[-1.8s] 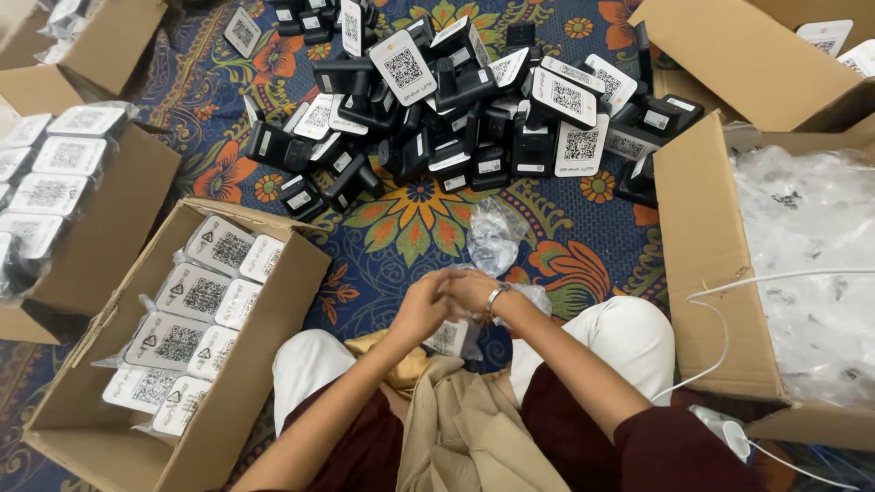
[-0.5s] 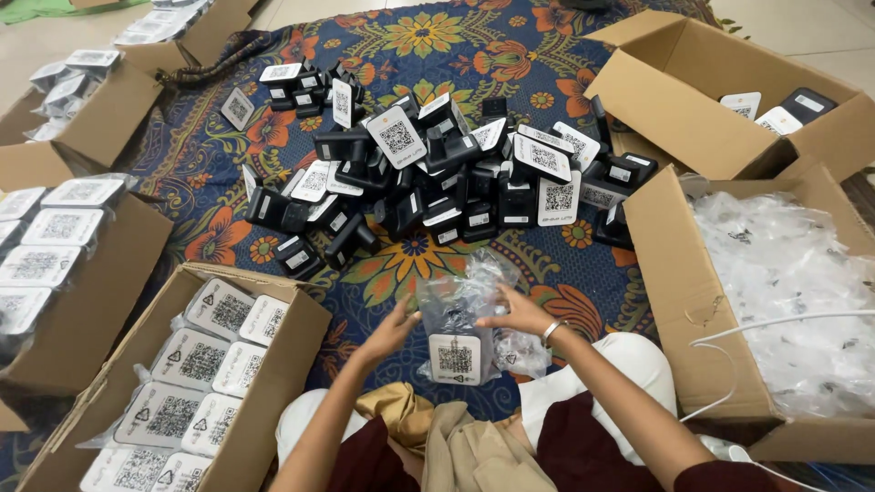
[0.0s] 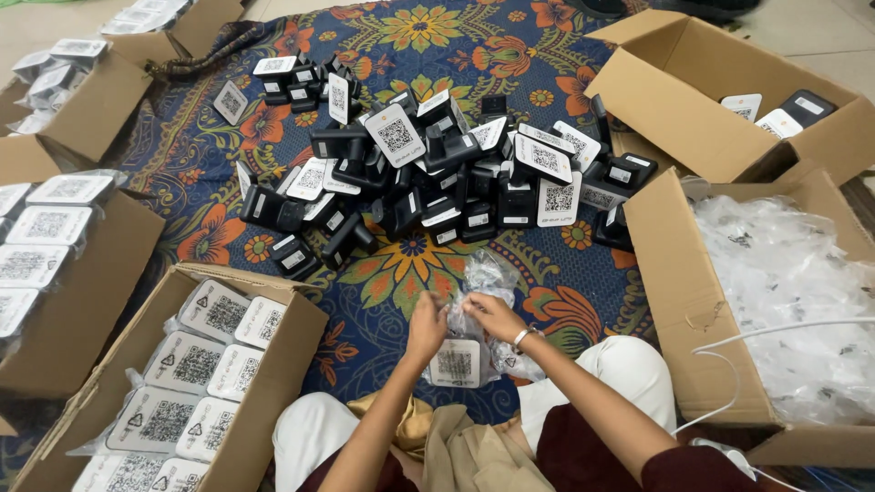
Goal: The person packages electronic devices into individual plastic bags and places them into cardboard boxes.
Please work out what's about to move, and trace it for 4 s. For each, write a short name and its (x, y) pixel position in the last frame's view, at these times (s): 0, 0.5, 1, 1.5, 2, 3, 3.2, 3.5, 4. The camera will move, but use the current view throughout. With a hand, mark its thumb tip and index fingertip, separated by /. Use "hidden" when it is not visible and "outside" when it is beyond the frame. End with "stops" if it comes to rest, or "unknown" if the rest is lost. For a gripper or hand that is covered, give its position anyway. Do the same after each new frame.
QR-code device in clear plastic bag: (455, 358) (466, 358) (412, 318) (248, 397) (132, 473) (118, 487) stops
clear plastic bag: (517, 359) (517, 359) (517, 359) (517, 359) (517, 359) (517, 359) (517, 359) (520, 356) (435, 362)
left hand: (446, 308)/(436, 297) (476, 343)/(461, 330) (385, 324)/(374, 315) (254, 407)/(245, 385) outside (231, 393)/(190, 384) (348, 358)/(326, 341) (454, 356)/(438, 338) (395, 357)/(404, 358)
right hand: (463, 308)/(464, 309) (484, 310)/(485, 309) (434, 327)/(444, 298) (287, 382)/(272, 340) (259, 469)/(242, 449) (281, 461)/(262, 436) (364, 411)/(351, 384) (525, 357)/(557, 326) (466, 339)/(464, 336)

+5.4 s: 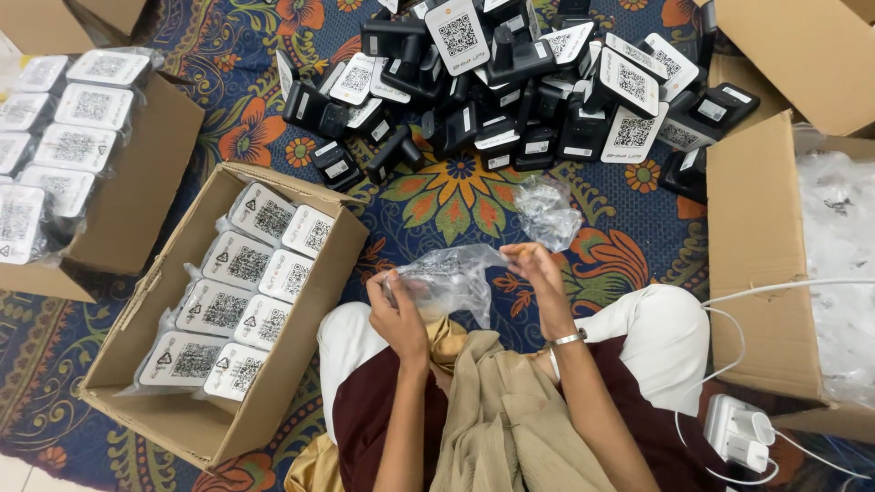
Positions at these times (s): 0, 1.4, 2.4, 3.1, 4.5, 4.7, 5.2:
clear plastic bag: (451, 280) (468, 267) (470, 263) (477, 260) (447, 270) (465, 264) (442, 271)
black device with white QR-code face: (458, 130) (458, 130) (458, 130) (458, 130) (546, 212) (530, 231) (476, 266)
left hand: (394, 273)/(400, 276) (406, 276)/(431, 271) (463, 274)/(447, 255) (456, 242)/(462, 223) (425, 271)/(433, 249) (435, 270)/(443, 231) (450, 284)/(462, 232)
right hand: (526, 253)/(509, 253) (532, 264)/(536, 247) (480, 292)/(477, 270) (499, 209)/(491, 204) (598, 205)/(571, 201) (583, 203)/(551, 206) (511, 242)/(502, 247)

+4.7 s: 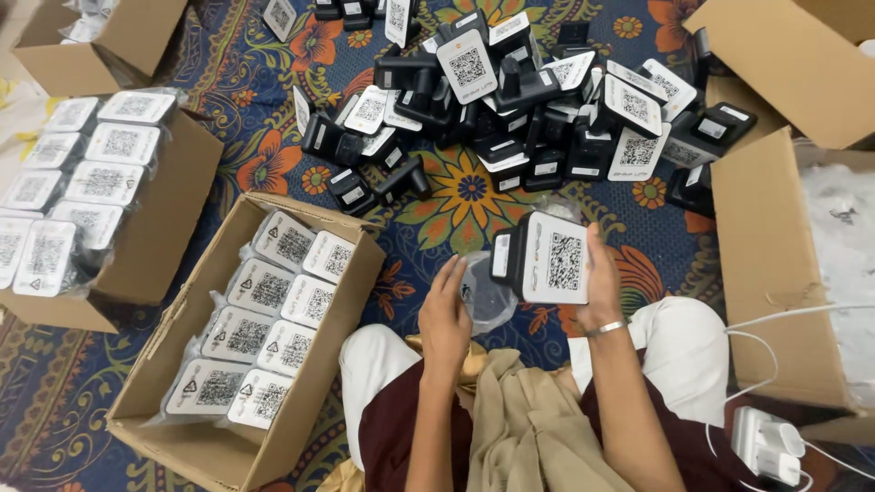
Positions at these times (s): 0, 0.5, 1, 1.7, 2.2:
clear plastic bag: (484, 292) (460, 298) (472, 304) (491, 292) (493, 285)
black device with white QR-code face: (547, 258) (494, 292) (480, 293) (484, 312) (483, 311)
left hand: (454, 298)/(461, 260) (470, 312)/(481, 261) (524, 332)/(538, 275) (450, 278)/(481, 255) (455, 252)/(454, 246)
right hand: (597, 230)/(565, 232) (526, 267)/(517, 273) (499, 286)/(514, 289) (524, 277)/(495, 272) (546, 277)/(538, 272)

